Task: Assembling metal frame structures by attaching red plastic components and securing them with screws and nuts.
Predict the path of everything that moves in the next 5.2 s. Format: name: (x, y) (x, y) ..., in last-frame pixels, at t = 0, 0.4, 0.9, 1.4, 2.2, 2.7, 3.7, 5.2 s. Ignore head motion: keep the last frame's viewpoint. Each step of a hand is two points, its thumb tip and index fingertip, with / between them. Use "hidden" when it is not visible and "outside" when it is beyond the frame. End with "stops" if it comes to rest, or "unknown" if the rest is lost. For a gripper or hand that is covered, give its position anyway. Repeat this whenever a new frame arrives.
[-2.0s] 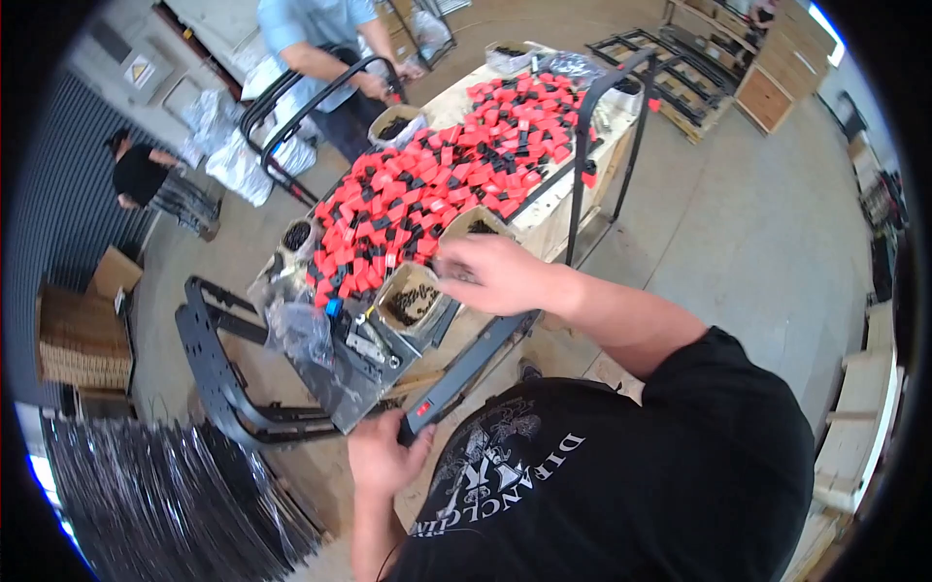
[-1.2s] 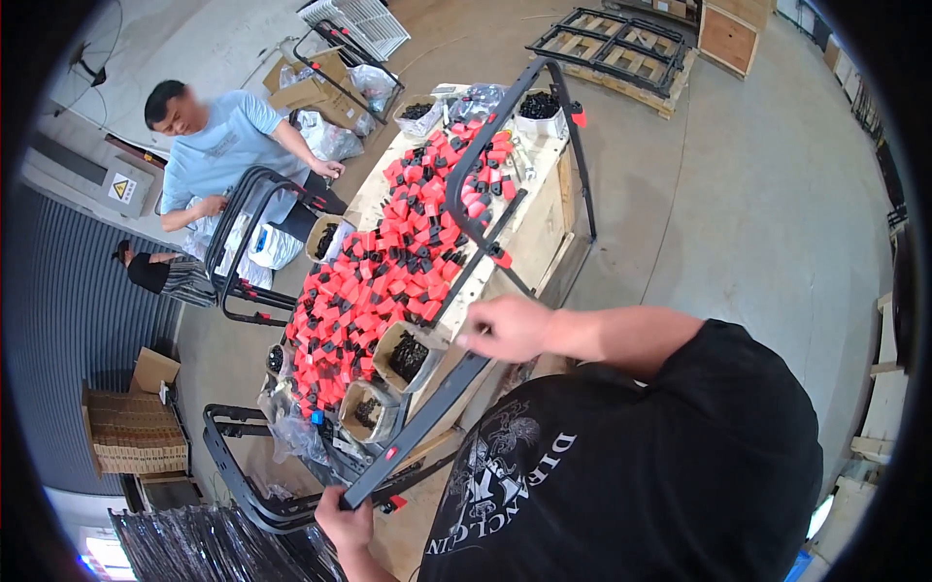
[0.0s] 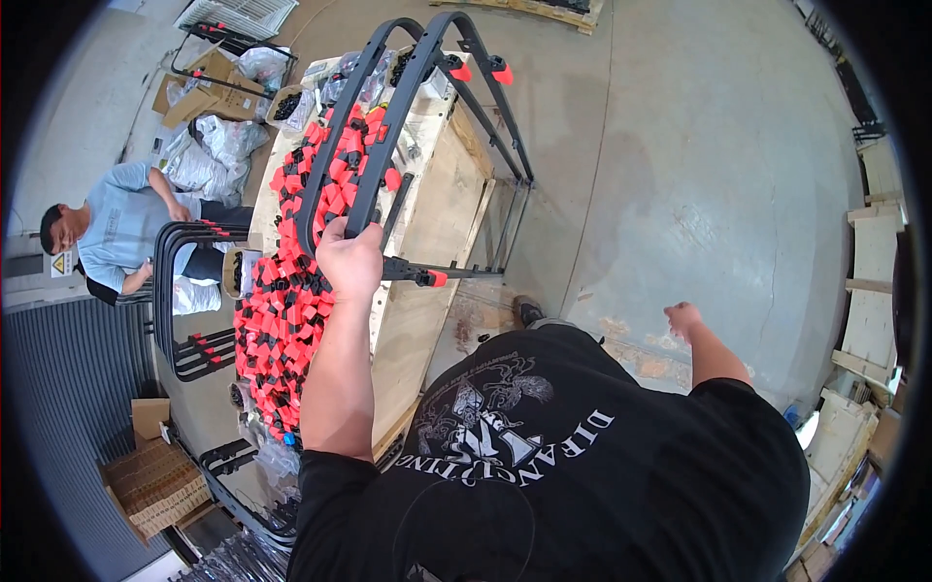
black metal frame with red clips: (396, 119) (371, 126) (354, 213) stops
black metal U-shaped frame: (226, 502) (226, 502) (226, 502) (226, 502) (251, 547) outside (353, 559) (299, 472)
left hand: (373, 225)/(369, 222) (348, 213)/(332, 215) (422, 462)/(427, 464) (309, 555)/(313, 552) (283, 558)/(288, 553) (363, 561)/(370, 559) outside (294, 518)/(304, 515)
right hand: (665, 311)/(669, 317) (626, 262)/(632, 264) (530, 288)/(537, 286) (487, 369)/(486, 358) (551, 383)/(557, 374) (486, 367)/(496, 367) (369, 478)/(361, 477) (354, 381)/(345, 357)

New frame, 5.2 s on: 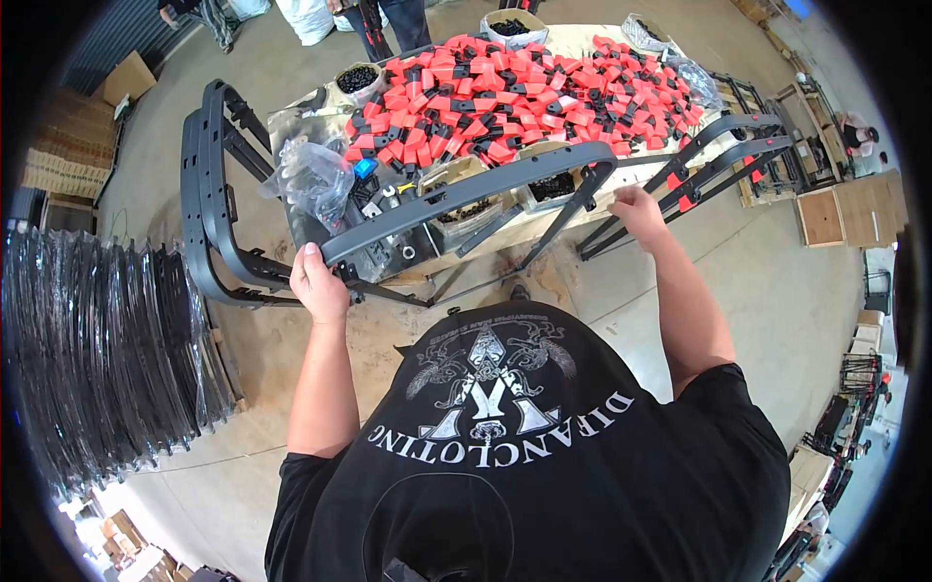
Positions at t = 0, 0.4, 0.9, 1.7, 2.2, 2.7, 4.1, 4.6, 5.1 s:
black metal U-shaped frame: (466, 194) (471, 197) (439, 210) stops
handful of black screws: hidden hidden hidden hidden hidden hidden (546, 154) (589, 87) (430, 89)
left hand: (306, 246)/(324, 255) (284, 264)/(306, 261) (424, 398)/(412, 396) (446, 387)/(447, 391) (470, 394)/(463, 395) unknown
right hand: (605, 197)/(615, 178) (554, 156)/(549, 155) (538, 184)/(533, 179) (541, 178)/(537, 167) (550, 180)/(537, 172) (533, 178)/(535, 176) (540, 146)/(540, 155) (578, 59)/(581, 74) (413, 85)/(428, 101)

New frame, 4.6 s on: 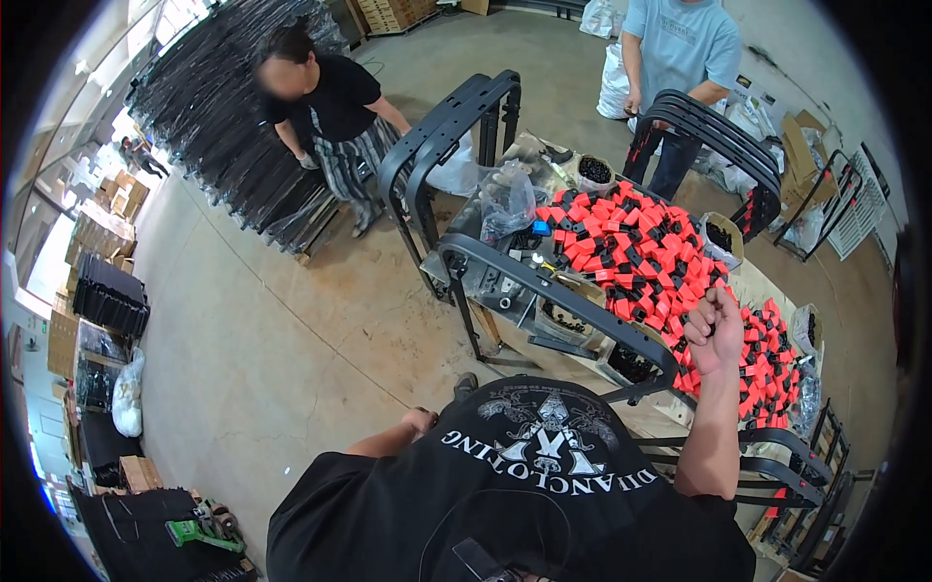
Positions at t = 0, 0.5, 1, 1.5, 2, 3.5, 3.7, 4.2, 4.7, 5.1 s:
handful of black screws: (709, 316) (617, 221) hidden hidden hidden hidden hidden hidden hidden hidden
left hand: (436, 417)/(432, 418) (424, 390)/(421, 391) (400, 389)/(397, 395) (446, 339)/(445, 341) (586, 328)/(587, 311) (600, 319)/(605, 305) (594, 324)/(600, 311) (595, 320)/(600, 310) (557, 300)/(558, 306) (572, 283)/(550, 290)
right hand: (720, 290)/(712, 302) (610, 208)/(609, 227) (619, 228)/(623, 243) (618, 219)/(614, 237) (590, 230)/(594, 238) (575, 249)/(582, 255) (576, 249)/(581, 254) (576, 253)/(581, 258) (572, 248)/(578, 252) (576, 236)/(579, 245)

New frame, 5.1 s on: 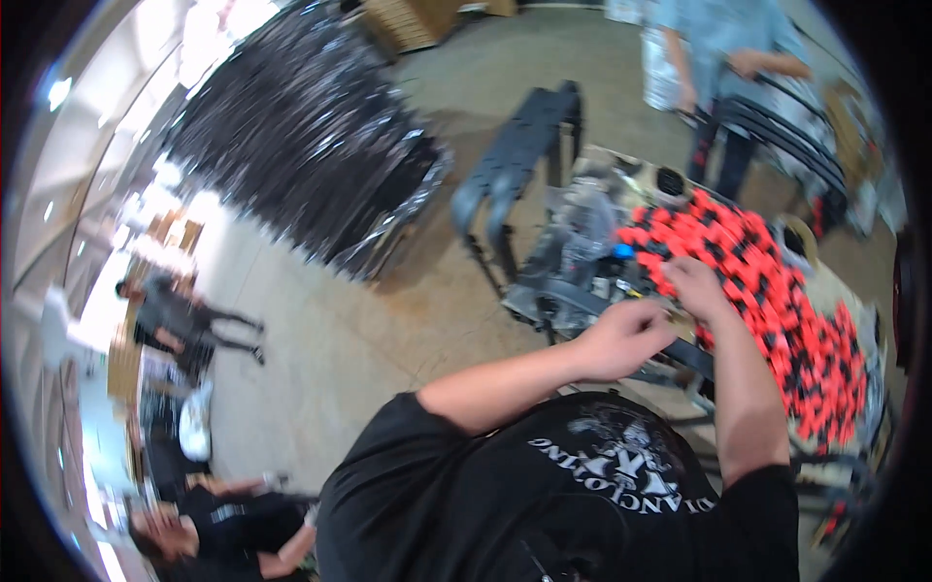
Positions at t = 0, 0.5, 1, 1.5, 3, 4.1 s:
handful of black screws: hidden hidden (682, 263) (827, 344) hidden hidden
handful of black nuts: (630, 339) (641, 317) (654, 289) (645, 288) (638, 288) hidden
red and black plastic clip: hidden hidden hidden hidden (804, 351) (619, 422)
left hand: (672, 333)/(649, 342) (730, 273)/(719, 262) (669, 294)/(651, 291) (664, 291)/(647, 293) (657, 289)/(644, 289) (632, 400)/(631, 413)
right hand: (664, 267)/(665, 275) (683, 227)/(665, 231) (682, 238)/(685, 247) (834, 319)/(827, 319) (800, 353)/(800, 346) (604, 436)/(637, 436)

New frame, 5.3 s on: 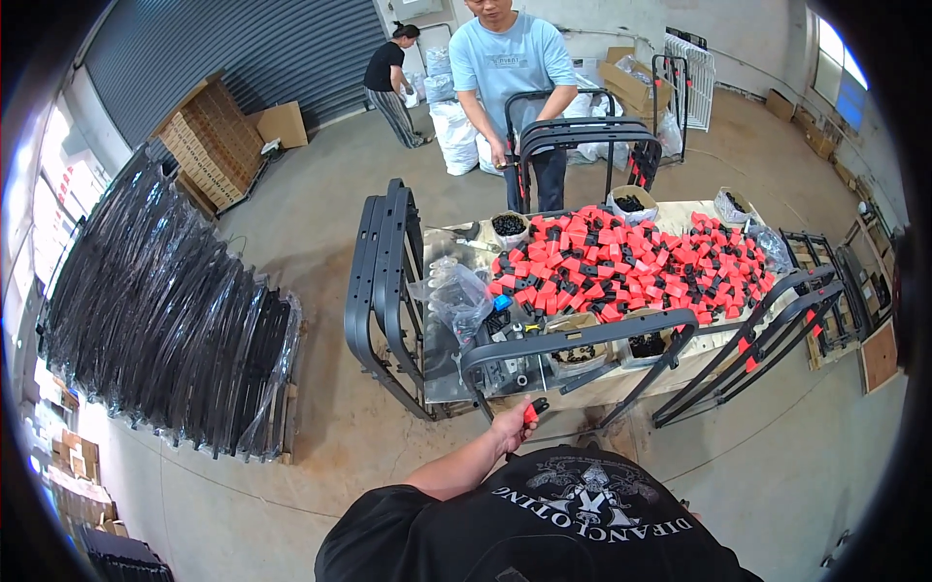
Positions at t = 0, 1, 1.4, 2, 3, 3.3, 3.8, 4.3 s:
red and black plastic clip: (534, 410) (531, 387) (535, 386) (529, 374) stops
left hand: (528, 396)/(531, 413) (540, 384)/(542, 391) (542, 395)/(538, 399) (527, 378)/(526, 383) (670, 400)/(668, 385) (673, 406)/(675, 394) (672, 392)/(665, 381) (655, 395)/(644, 393)
right hand: (674, 505)/(672, 520) (689, 470)/(691, 484) (667, 473)/(674, 483) (671, 493)/(670, 507) (683, 355)/(661, 381) (675, 358)/(653, 376) (663, 373)/(659, 388) (676, 382)/(675, 389)

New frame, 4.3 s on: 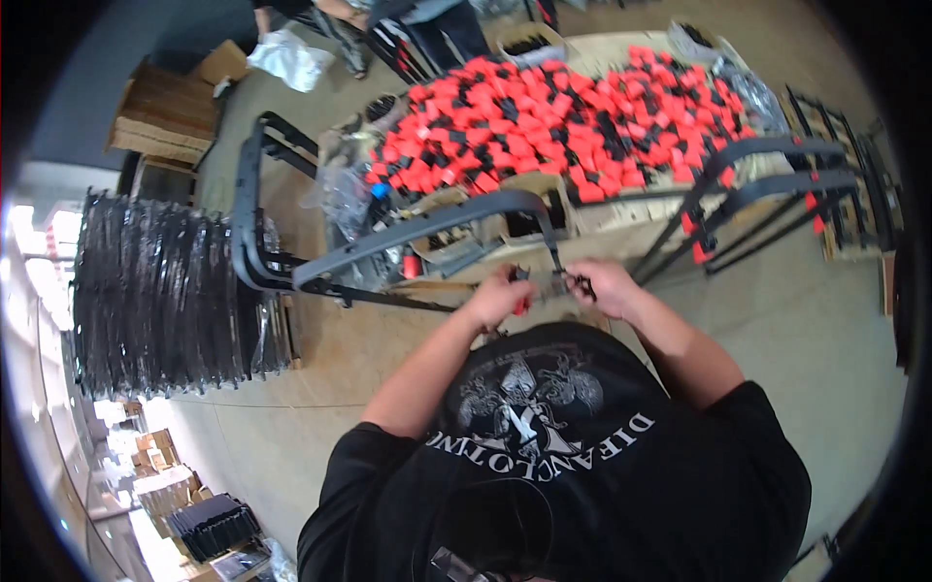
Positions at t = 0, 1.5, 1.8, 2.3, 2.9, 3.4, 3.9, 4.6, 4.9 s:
red and black plastic clip: (520, 295) (553, 258) (555, 250) (553, 253) stops
left hand: (538, 287)/(530, 282) (554, 275)/(554, 276) (561, 278)/(563, 261) (554, 275)/(549, 261) (536, 245)/(537, 260) (538, 247)/(539, 260) (543, 258)/(539, 255) (538, 245)/(538, 262) (530, 249)/(531, 248)
right hand: (571, 271)/(570, 280) (570, 230)/(558, 263) (568, 233)/(550, 267) (557, 259)/(552, 266) (559, 256)/(565, 253) stops

